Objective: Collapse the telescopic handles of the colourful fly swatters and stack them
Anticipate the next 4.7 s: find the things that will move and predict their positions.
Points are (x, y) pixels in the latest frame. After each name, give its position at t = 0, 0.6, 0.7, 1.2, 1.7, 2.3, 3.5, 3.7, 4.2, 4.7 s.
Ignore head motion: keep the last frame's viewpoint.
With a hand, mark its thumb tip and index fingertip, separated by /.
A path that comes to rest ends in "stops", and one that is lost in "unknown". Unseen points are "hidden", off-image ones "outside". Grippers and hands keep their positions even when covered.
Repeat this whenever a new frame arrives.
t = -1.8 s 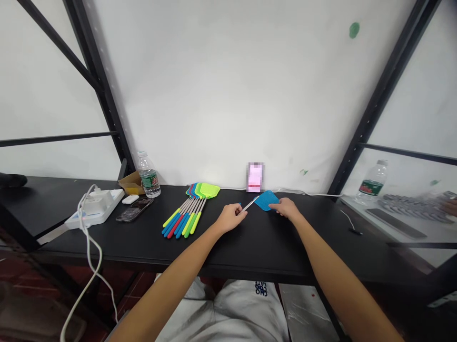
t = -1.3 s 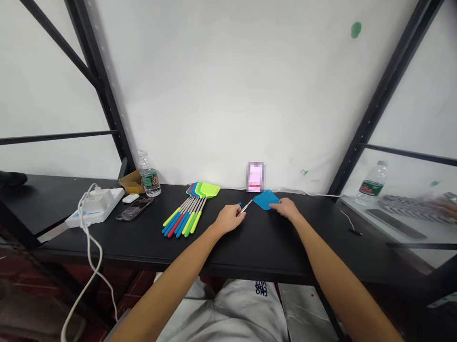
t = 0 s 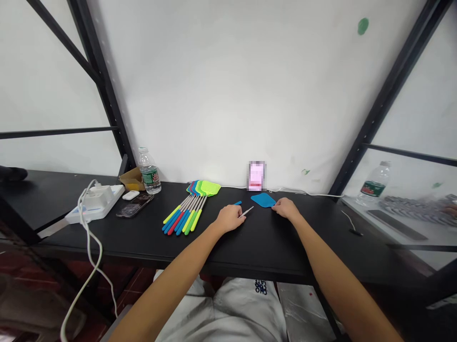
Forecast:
blue fly swatter head: (264, 199) (264, 200) (263, 201) (263, 198) (261, 196) (255, 216) (271, 197) (268, 198) stops
metal telescopic rod: (247, 211) (247, 211) (247, 211) (247, 211) (243, 202) (244, 206) (247, 207) stops
right hand: (273, 209)/(275, 210) (275, 211)/(277, 212) (275, 211)/(277, 212) (274, 209)/(275, 209) (274, 206)/(275, 205) (263, 201)/(269, 209) (280, 189)/(279, 199) (278, 189)/(278, 201) stops

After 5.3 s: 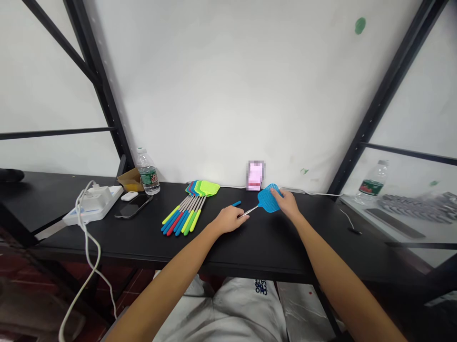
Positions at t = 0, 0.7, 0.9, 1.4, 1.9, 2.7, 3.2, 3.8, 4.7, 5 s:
blue fly swatter head: (268, 199) (268, 200) (268, 198) (269, 198) (268, 200) (267, 199) (262, 201) (262, 199) (260, 208) (259, 194)
left hand: (248, 216)/(239, 223) (248, 217)/(239, 223) (248, 217)/(239, 223) (249, 216)/(238, 223) (248, 217)/(239, 223) (248, 216)/(239, 223) (249, 214)/(244, 219) (251, 213)/(244, 220) (247, 217)/(245, 220) (245, 205)/(243, 211)
right hand: (272, 189)/(276, 199) (267, 195)/(269, 199) (268, 193)/(270, 197) (268, 192)/(271, 197) (265, 197)/(268, 199) (265, 197)/(267, 197) (261, 199)/(264, 201) (263, 193)/(264, 198) (258, 202)/(267, 209) (270, 184)/(270, 193)

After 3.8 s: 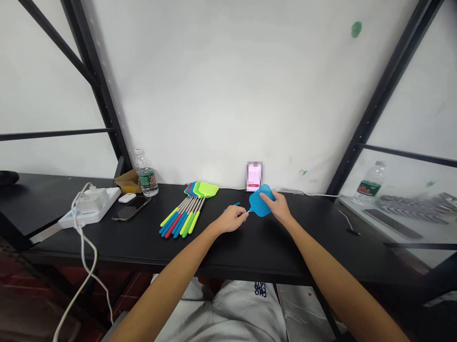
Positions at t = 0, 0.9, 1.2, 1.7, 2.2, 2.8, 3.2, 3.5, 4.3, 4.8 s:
blue fly swatter head: (261, 200) (259, 209) (258, 195) (266, 195) (268, 192) (282, 185) (287, 184) (296, 187) (319, 185) (319, 186)
metal telescopic rod: (246, 213) (246, 216) (243, 206) hidden hidden (255, 202) (259, 201) (260, 200) (269, 196) (269, 196)
left hand: (250, 215)/(243, 222) (246, 218)/(244, 222) (244, 207)/(242, 213) (247, 209)/(247, 214) (249, 207)/(249, 213) (251, 208)/(251, 212) (252, 209)/(251, 214) (244, 210)/(241, 215) (232, 209)/(228, 204) (230, 207)/(230, 208)
right hand: (262, 195)/(264, 200) (257, 203)/(266, 211) (269, 186)/(269, 195) (246, 200)/(253, 210) (247, 199)/(255, 206) (261, 190)/(269, 199) (266, 189)/(274, 198) (275, 187)/(282, 197) (282, 188)/(286, 196) (282, 191)/(286, 197)

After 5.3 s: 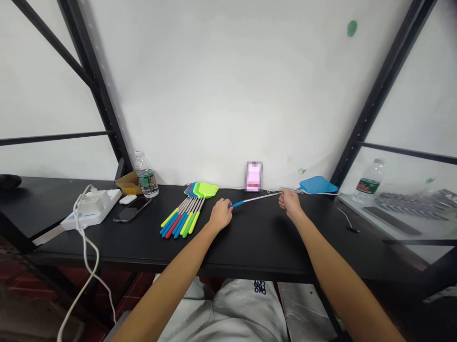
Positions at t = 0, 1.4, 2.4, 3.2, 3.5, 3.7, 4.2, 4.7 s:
blue fly swatter head: (318, 185) (309, 184) hidden hidden hidden hidden (276, 187) (271, 188)
metal telescopic rod: (268, 196) (266, 198) hidden hidden hidden hidden (253, 205) (251, 206)
blue handle grip: (236, 204) (239, 209) (239, 210) (241, 208) (242, 209) (242, 209) (241, 214) (241, 215)
left hand: (231, 208)/(232, 208) (242, 210)/(243, 213) (241, 212)/(243, 214) (243, 210)/(244, 213) (244, 210)/(243, 213) (243, 211)/(243, 213) (249, 213)/(245, 218) (248, 213)/(242, 221)
right hand: (281, 191)/(286, 196) (294, 182)/(297, 191) unknown

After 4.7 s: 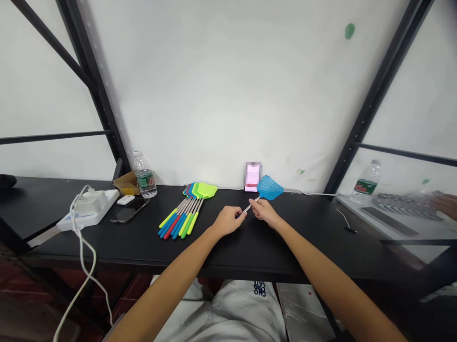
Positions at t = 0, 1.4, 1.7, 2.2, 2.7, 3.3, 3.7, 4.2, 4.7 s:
blue fly swatter head: (269, 188) (273, 193) (276, 195) stops
metal telescopic rod: (249, 206) (283, 215) (283, 216) (283, 217) (287, 216) stops
blue handle grip: (239, 216) (293, 237) (291, 237) (290, 237) (298, 234) stops
yellow-green fly swatter head: (207, 190) (207, 190) (207, 190) (207, 190) (212, 192) (225, 178) (261, 189) (258, 195) (253, 197)
metal telescopic rod: (200, 205) (200, 205) (200, 205) hidden hidden (219, 194) (242, 206) (242, 211) (236, 216)
yellow-green handle grip: (193, 223) (193, 223) (193, 223) (191, 225) (184, 226) (209, 230) (216, 235) (220, 239) (215, 244)
left hand: (247, 213)/(241, 221) (243, 213)/(239, 222) (237, 209)/(235, 215) (213, 204)/(209, 200) (202, 206)/(200, 205) (219, 200)/(217, 204) (242, 210)/(236, 216) (245, 212)/(240, 219) (243, 212)/(241, 219)
right hand: (248, 199)/(254, 207) (275, 208)/(281, 211) (276, 209)/(282, 210) (279, 210)/(282, 209) (282, 209)/(285, 207) (262, 195)/(265, 202) (248, 198)/(249, 211) (249, 199)/(254, 209) (244, 202)/(247, 212)

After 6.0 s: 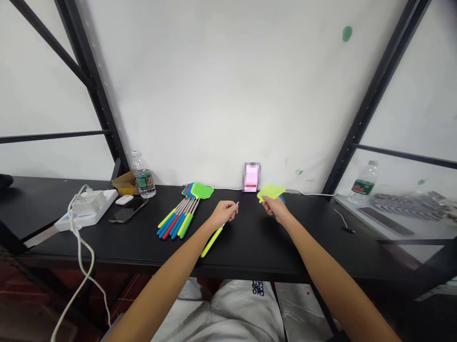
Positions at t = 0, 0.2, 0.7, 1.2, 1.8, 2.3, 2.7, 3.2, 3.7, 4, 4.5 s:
yellow-green fly swatter head: (271, 192) (258, 196) (248, 205) stops
metal telescopic rod: (232, 211) (232, 211) (231, 214) (236, 219) (244, 211) (253, 204) (256, 201) (259, 198) (255, 205) (255, 207) (264, 219)
yellow-green handle grip: (211, 242) (212, 241) (212, 242) (213, 245) (219, 236) (240, 213) (241, 212) (230, 205) (230, 211) stops
left hand: (240, 205)/(235, 212) (240, 205)/(236, 212) (240, 207)/(237, 214) (247, 218)/(239, 221) (247, 218)/(240, 223) (247, 216)/(243, 220) (247, 214)/(242, 219) (233, 205)/(230, 212) (230, 213)/(228, 214) stops
right hand: (262, 196)/(266, 202) (252, 205)/(257, 210) (255, 198)/(261, 207) (242, 209)/(247, 217) (248, 202)/(254, 209) (254, 194)/(261, 204) unknown

